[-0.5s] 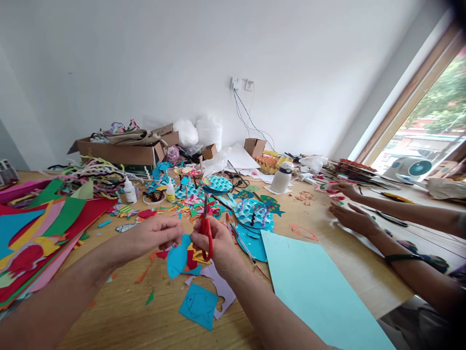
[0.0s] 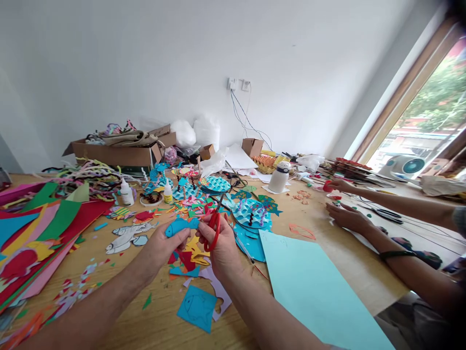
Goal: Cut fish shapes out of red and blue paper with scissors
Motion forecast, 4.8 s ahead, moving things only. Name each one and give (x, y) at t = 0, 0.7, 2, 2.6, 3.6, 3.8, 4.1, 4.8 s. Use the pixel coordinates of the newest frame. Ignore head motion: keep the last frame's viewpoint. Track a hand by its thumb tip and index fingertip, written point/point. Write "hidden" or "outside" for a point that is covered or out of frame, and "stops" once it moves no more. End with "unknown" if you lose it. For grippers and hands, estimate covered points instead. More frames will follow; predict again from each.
red-handled scissors: (215, 225) (194, 246) (192, 250) stops
blue paper fish cutout: (181, 227) (151, 210) (160, 217) (161, 214) stops
left hand: (193, 229)/(185, 242) (171, 210)/(166, 223) (180, 215)/(178, 223) (179, 214)/(180, 221) (176, 216)/(173, 223) stops
right hand: (199, 223)/(205, 222) (180, 236)/(188, 252) (174, 241)/(187, 258) (176, 240)/(187, 257) (174, 248)/(191, 259) (174, 249)/(191, 260) (172, 249)/(187, 259) (177, 243)/(180, 264)

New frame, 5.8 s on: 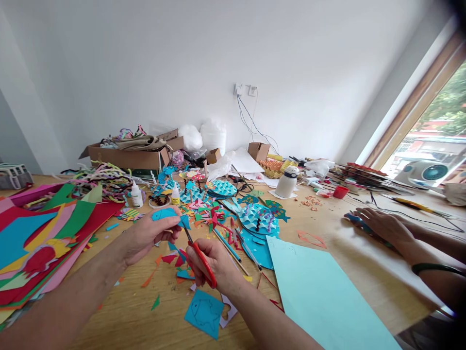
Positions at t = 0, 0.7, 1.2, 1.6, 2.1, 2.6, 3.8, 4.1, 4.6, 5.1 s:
blue paper fish cutout: (169, 216) (171, 222) (173, 228) (175, 235) (171, 235) (171, 233) (167, 230) (168, 229) (173, 227) (178, 236)
left hand: (183, 219)/(182, 220) (181, 221)/(178, 221) (184, 221)/(179, 222) (189, 221)/(182, 225) (186, 223)/(179, 229) (184, 224)/(179, 231) (180, 224)/(176, 229) (181, 223)/(177, 228) (183, 220)/(177, 223) (190, 221)/(184, 226)
right hand: (181, 248)/(194, 265) (180, 252)/(195, 266) (188, 245)/(189, 265) (192, 242)/(188, 264) (190, 245)/(188, 267) (186, 251)/(198, 266) (184, 255)/(195, 268) (182, 255)/(196, 267) (189, 245)/(194, 266) (192, 242)/(188, 262)

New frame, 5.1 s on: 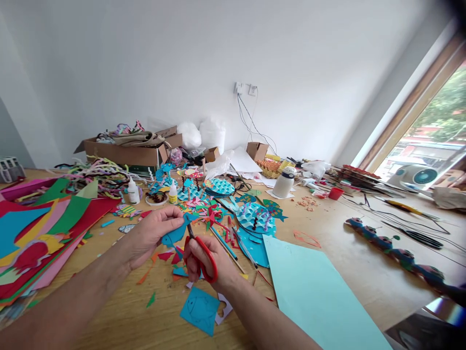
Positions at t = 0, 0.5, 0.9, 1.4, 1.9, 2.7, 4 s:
blue paper fish cutout: (175, 233) (176, 234) (177, 233) (176, 235) (176, 238) (176, 238) (164, 241)
left hand: (188, 218)/(181, 224) (188, 218)/(179, 226) (189, 219)/(181, 225) (189, 220)/(180, 225) (190, 223)/(182, 228) (191, 223)/(182, 227) (180, 229)/(174, 234)
right hand: (189, 240)/(185, 260) (188, 240)/(189, 261) (188, 239)/(193, 262) (186, 240)/(190, 260) (186, 240)/(193, 261) (186, 240)/(191, 261) (182, 246)/(186, 267)

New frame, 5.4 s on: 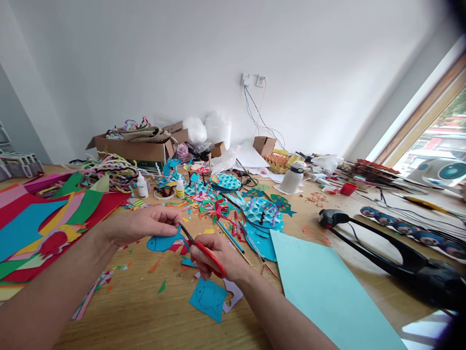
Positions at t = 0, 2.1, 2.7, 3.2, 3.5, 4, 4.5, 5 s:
red-handled scissors: (200, 249) (217, 228) (230, 247) (250, 252) (253, 223) (217, 207) (221, 214) (216, 219)
blue paper fish cutout: (163, 241) (40, 251) stops
blue paper square with fish outline: (208, 298) (208, 298) (212, 298) (212, 288) (198, 215) (194, 212) (197, 219) (191, 214)
left hand: (179, 232)/(175, 230) (104, 224)/(106, 220) (203, 300)/(215, 288) (201, 292)/(216, 282) (201, 214)/(203, 209) (200, 212)/(199, 210) (203, 218)/(204, 218) (196, 211)/(197, 210)
right hand: (186, 248)/(194, 262) (206, 224)/(209, 237) (218, 261)/(229, 255) (238, 262)/(244, 261) (234, 232)/(241, 229) (200, 216)/(209, 208) (204, 217)/(214, 213) (201, 221)/(206, 220)

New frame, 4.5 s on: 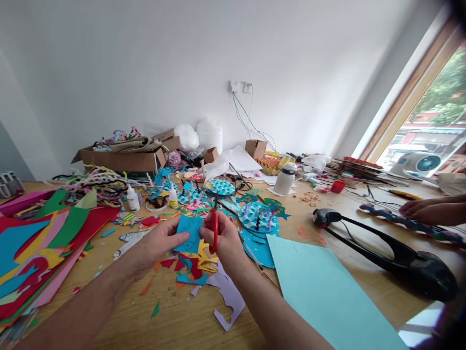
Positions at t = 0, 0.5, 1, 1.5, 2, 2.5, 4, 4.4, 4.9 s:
red-handled scissors: (215, 225) (209, 231) (213, 229) (208, 232) (217, 225) (216, 225) (200, 249) stops
blue paper square with fish outline: (189, 233) (184, 228) (191, 222) (186, 222) (184, 223) (190, 224) (163, 202) (169, 207) (170, 209)
left hand: (196, 232)/(197, 231) (188, 224)/(190, 222) (194, 225)/(194, 229) (193, 231)/(189, 234) (189, 236)/(187, 232) (187, 231)/(188, 234) (176, 212)/(177, 212) (180, 217)/(181, 218) (181, 220)/(183, 220)
right hand: (197, 230)/(207, 224) (194, 235)/(200, 232) (196, 236)/(204, 229) (190, 240)/(200, 235) (203, 224)/(209, 225) (199, 233)/(207, 226) (186, 243)/(196, 253) (181, 245)/(193, 260) (182, 244)/(194, 261)

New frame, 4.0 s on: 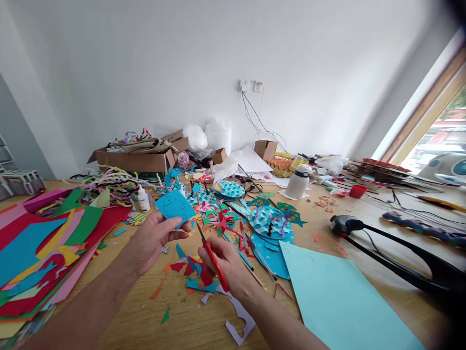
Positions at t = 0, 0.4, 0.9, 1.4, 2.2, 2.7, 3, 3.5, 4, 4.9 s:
blue paper square with fish outline: (175, 207) (180, 212) (182, 214) (182, 215) (183, 214) (184, 216) stops
left hand: (187, 217)/(188, 217) (191, 222)/(192, 223) (192, 225)/(193, 224) (191, 225)/(192, 226) (190, 224)/(192, 225) (192, 226)/(191, 227) (191, 228)/(190, 229) (190, 228)/(189, 228) (190, 226)/(191, 226) (192, 229)/(193, 231)
right hand: (196, 248)/(207, 260) (192, 252)/(204, 267) (193, 251)/(205, 269) (192, 250)/(206, 269) (191, 253)/(206, 269) (192, 253)/(205, 273) stops

